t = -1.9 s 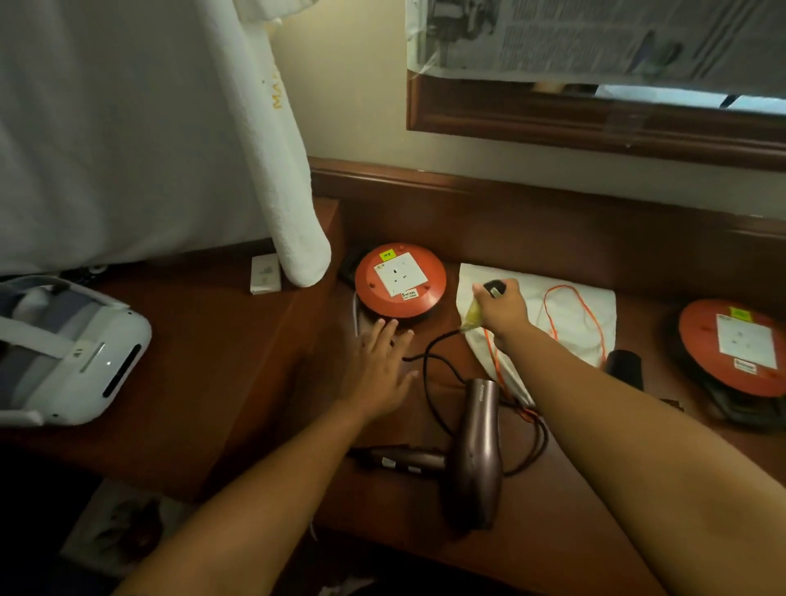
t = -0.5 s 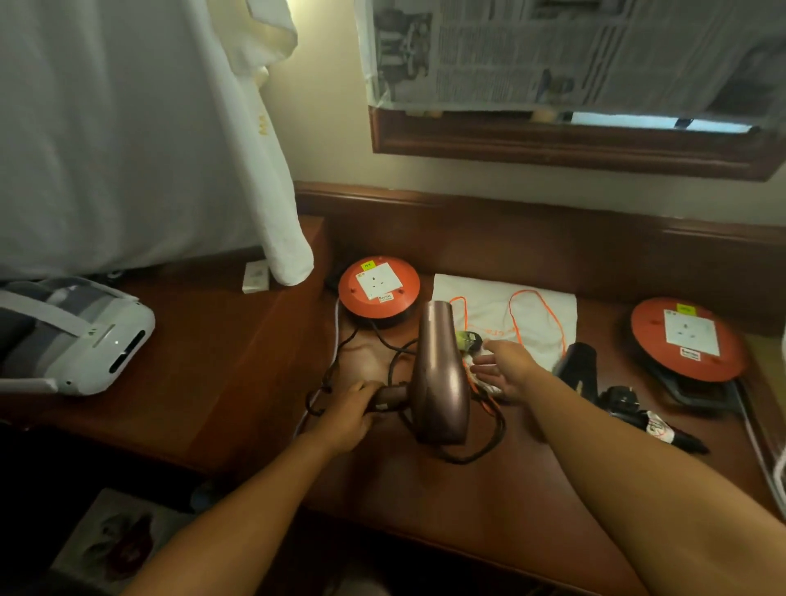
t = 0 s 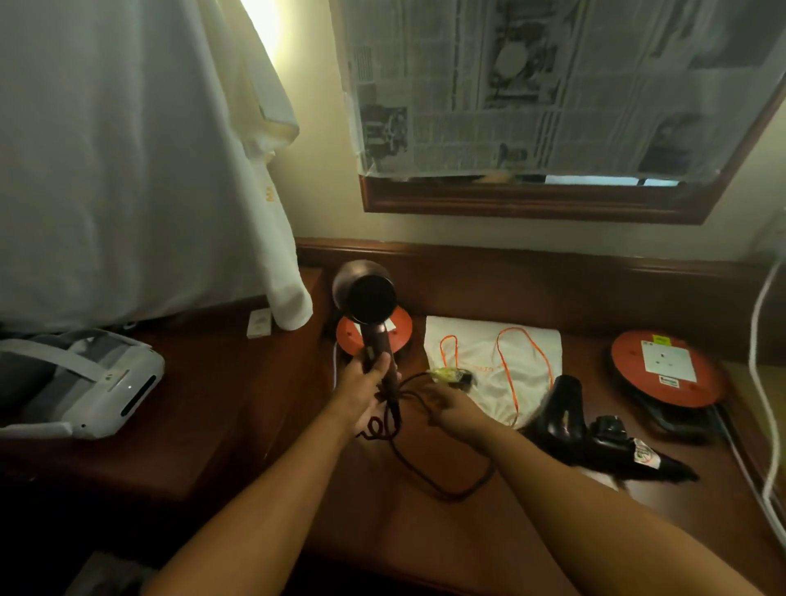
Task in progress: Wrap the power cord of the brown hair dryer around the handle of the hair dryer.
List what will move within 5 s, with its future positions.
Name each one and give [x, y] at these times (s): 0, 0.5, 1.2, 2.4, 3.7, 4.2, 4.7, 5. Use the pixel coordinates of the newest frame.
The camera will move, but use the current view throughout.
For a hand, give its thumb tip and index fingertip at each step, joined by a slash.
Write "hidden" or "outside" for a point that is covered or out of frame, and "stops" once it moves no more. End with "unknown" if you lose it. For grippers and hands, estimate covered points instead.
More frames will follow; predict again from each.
brown hair dryer: [370, 313] [347, 293] [368, 293] [371, 270] [397, 280] [405, 267] [402, 259] [398, 249]
black power cord with plug: [411, 457] [405, 431] [412, 402] [476, 406] [478, 376] [479, 352] [487, 365] [486, 383]
left hand: [389, 357]/[392, 349] [383, 320]/[397, 324] [412, 323]/[421, 286] [421, 286]/[412, 265] [436, 303]/[428, 291] [454, 289]/[439, 281] [448, 276]/[430, 269] [447, 264]/[429, 258]
right hand: [431, 422]/[419, 389] [404, 355]/[409, 357] [437, 319]/[442, 316] [488, 288]/[464, 285] [490, 280]/[484, 282] [501, 253]/[493, 255] [500, 278]/[499, 266] [492, 273]/[483, 312]

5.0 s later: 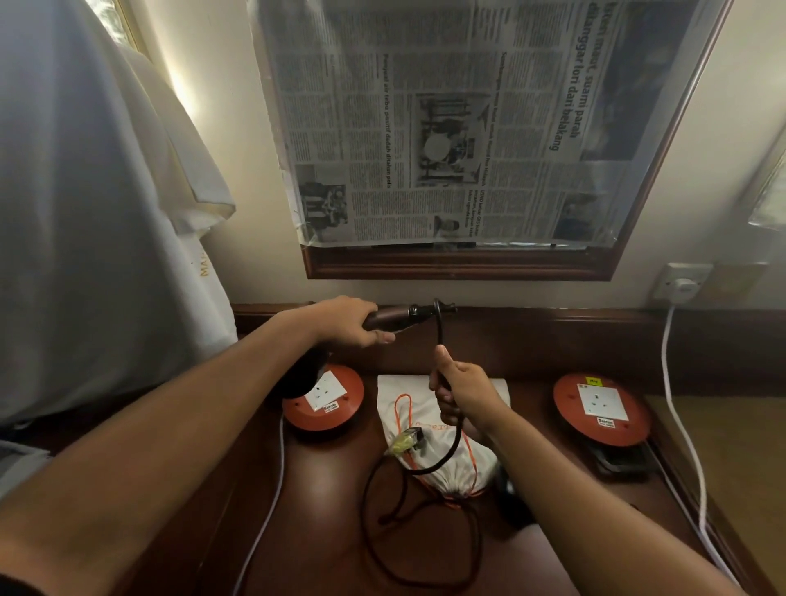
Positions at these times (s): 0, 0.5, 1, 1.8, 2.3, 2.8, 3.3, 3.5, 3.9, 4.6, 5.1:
brown hair dryer: [344, 326] [336, 327] [332, 344] [335, 344] [337, 337] [330, 332] [331, 330] [334, 332] [335, 346] [324, 336] [321, 323]
black power cord with plug: [442, 461] [431, 439] [454, 451] [441, 437] [433, 430] [439, 434] [461, 447] [465, 442] [484, 434] [466, 423] [454, 433]
left hand: [394, 338]/[376, 331] [386, 345]/[374, 335] [383, 366]/[372, 355] [380, 365]/[365, 357] [386, 350]/[364, 350] [383, 341]/[367, 344] [387, 344]/[375, 336] [385, 349]/[378, 335] [386, 372]/[376, 352] [375, 349]/[355, 338] [371, 333]/[355, 326]
right hand: [438, 345]/[433, 385] [435, 350]/[421, 361] [441, 325]/[452, 343] [424, 315]/[424, 318] [431, 329]/[422, 322] [433, 356]/[419, 355] [427, 335]/[425, 376] [436, 339]/[429, 359] [433, 316]/[438, 324] [427, 317]/[418, 328] [422, 356]/[408, 364]

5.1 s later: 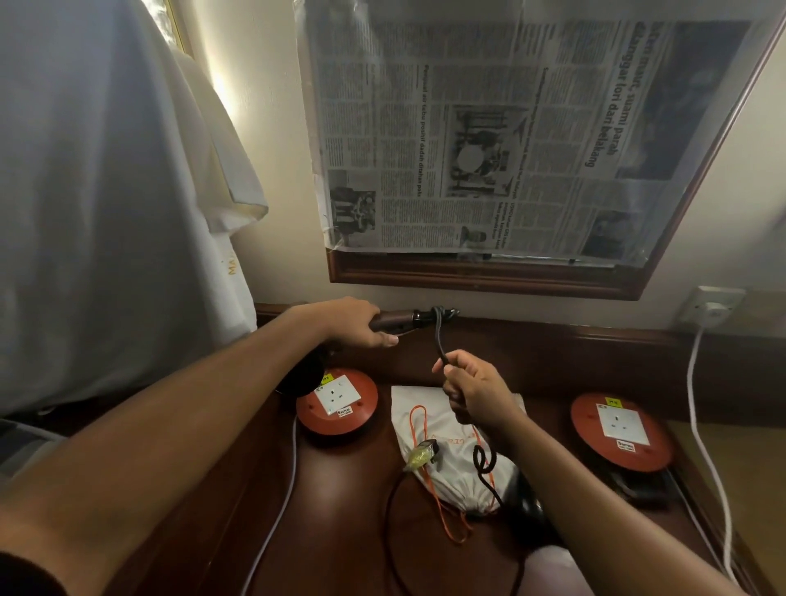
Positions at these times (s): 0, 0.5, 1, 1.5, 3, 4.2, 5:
brown hair dryer: [346, 328] [349, 328] [351, 344] [354, 342] [352, 337] [356, 348] [355, 341]
black power cord with plug: [479, 449] [482, 435] [510, 432] [519, 424] [476, 448] [463, 356] [446, 326]
left hand: [397, 341]/[379, 333] [404, 344]/[392, 334] [404, 370]/[397, 356] [403, 367]/[394, 353] [407, 353]/[387, 341] [408, 376]/[399, 353] [419, 351]/[400, 337]
right hand: [448, 368]/[434, 375] [435, 360]/[431, 388] [468, 352]/[453, 355] [456, 316]/[459, 321] [445, 375]/[430, 376] [447, 327]/[475, 334] [452, 314]/[453, 323]

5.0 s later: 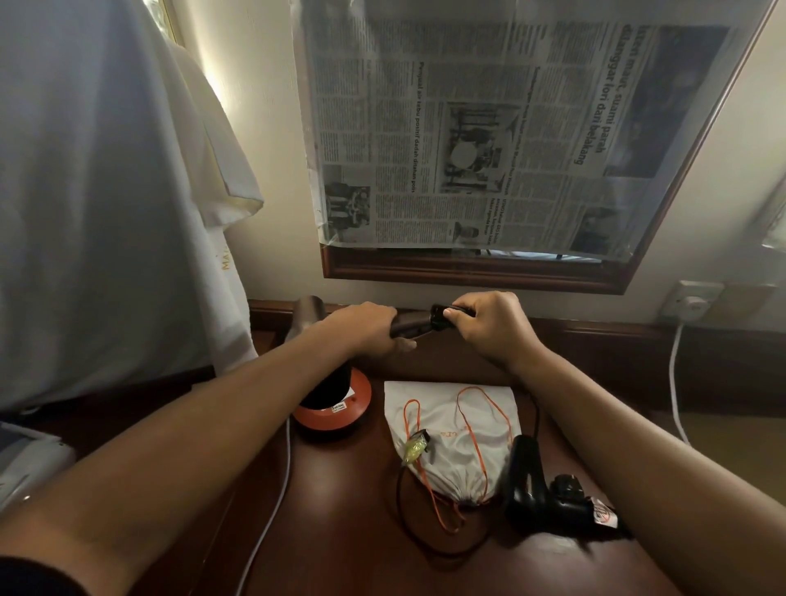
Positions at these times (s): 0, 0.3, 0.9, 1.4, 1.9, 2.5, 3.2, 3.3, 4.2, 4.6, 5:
brown hair dryer: [351, 334] [352, 326] [355, 321] [352, 328] [345, 349] [340, 338] [347, 325] [348, 324] [341, 345] [330, 352] [336, 346]
black power cord with plug: [442, 318] [451, 309] [458, 309] [459, 326] [448, 363] [429, 325] [453, 315] [453, 316] [449, 358] [425, 358] [437, 333]
left hand: [415, 343]/[396, 330] [416, 334]/[395, 323] [418, 333]/[398, 323] [407, 346]/[399, 331] [399, 377]/[391, 355] [403, 350]/[382, 339] [413, 341]/[397, 331] [409, 341]/[397, 332] [385, 371]/[389, 349] [379, 373]/[380, 354] [391, 358]/[381, 342]
right hand: [448, 307]/[448, 315] [463, 330]/[447, 332] [450, 344]/[449, 388] [445, 353]/[445, 377] [435, 316]/[440, 312] [428, 334]/[420, 315] [439, 359]/[422, 385] [444, 367]/[422, 377] [434, 314]/[442, 315] [417, 337]/[417, 343] [429, 363]/[422, 341]

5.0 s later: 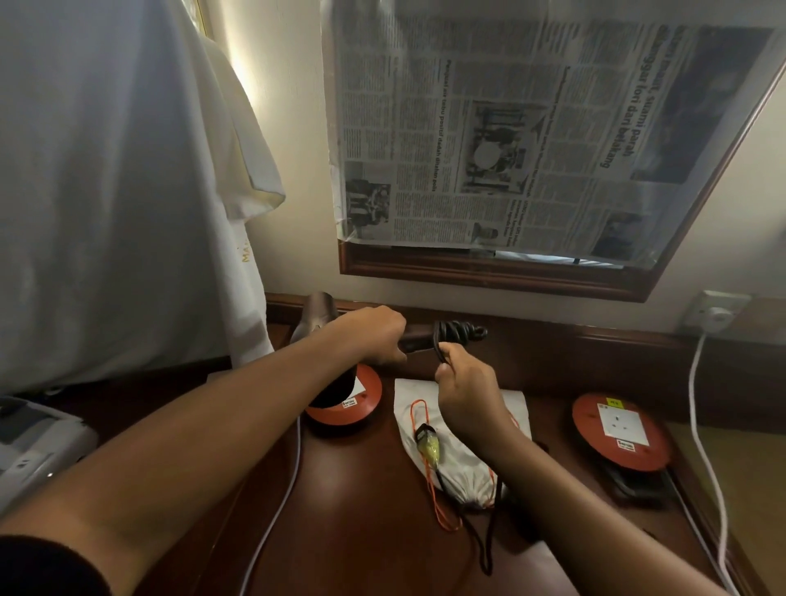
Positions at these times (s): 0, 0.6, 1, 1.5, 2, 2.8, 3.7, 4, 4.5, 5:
brown hair dryer: [351, 342] [355, 335] [364, 335] [364, 336] [352, 338] [356, 340] [360, 333] [364, 327] [359, 325] [357, 337]
black power cord with plug: [454, 333] [464, 328] [480, 332] [481, 361] [445, 350] [462, 333] [467, 321] [473, 319] [471, 333] [469, 356]
left hand: [406, 356]/[397, 340] [411, 354]/[406, 334] [420, 358]/[421, 337] [416, 363]/[423, 342] [407, 361]/[406, 340] [413, 356]/[409, 339] [413, 350]/[413, 330] [417, 348]/[419, 327] [409, 352]/[416, 332] [413, 365]/[412, 346]
right hand: [445, 363]/[439, 340] [449, 369]/[436, 394] [458, 362]/[452, 389] [467, 325]/[475, 324] [445, 336]/[449, 342] [436, 370]/[427, 392] [444, 393]/[433, 407] [449, 357]/[449, 379] [479, 338]/[472, 339] [462, 300]/[492, 299]

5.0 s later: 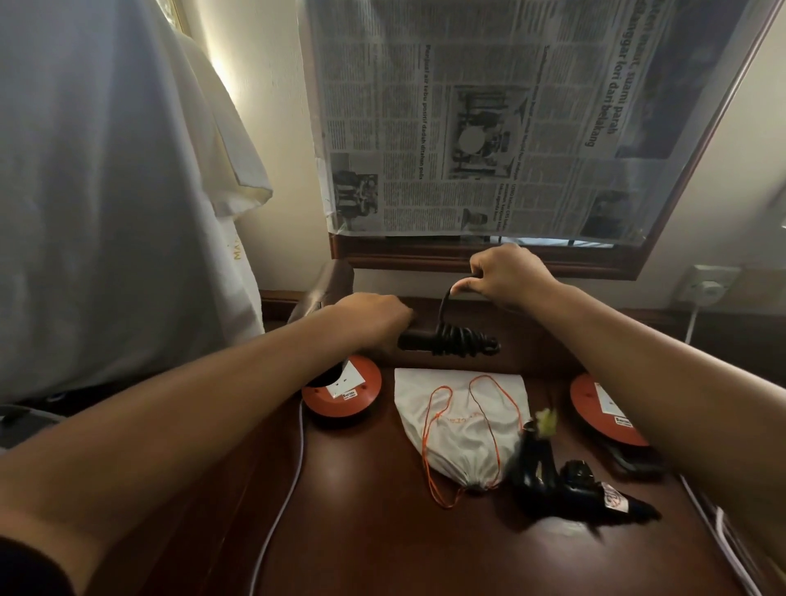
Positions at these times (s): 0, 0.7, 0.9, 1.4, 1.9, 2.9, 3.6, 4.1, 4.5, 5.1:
brown hair dryer: [351, 327] [353, 321] [351, 319] [362, 319] [359, 334] [381, 378] [384, 371] [388, 357] [412, 349] [406, 354]
black power cord with plug: [462, 340] [440, 321] [453, 311] [467, 312] [467, 358] [480, 402] [478, 372] [491, 338] [508, 326] [505, 328]
left hand: [407, 352]/[405, 333] [410, 339]/[404, 324] [410, 333]/[402, 317] [418, 334]/[417, 315] [415, 360]/[420, 339] [433, 398]/[435, 388] [440, 381]/[433, 362] [447, 357]/[439, 335] [412, 290]/[393, 277] [393, 333]/[398, 350]
right hand: [453, 285]/[482, 283] [444, 315]/[443, 328] [440, 336]/[431, 332] [438, 359]/[430, 375] [467, 350]/[453, 358] [452, 380]/[450, 372] [476, 366]/[468, 385] [480, 334]/[466, 343] [501, 322]/[488, 330] [499, 323]/[478, 333]

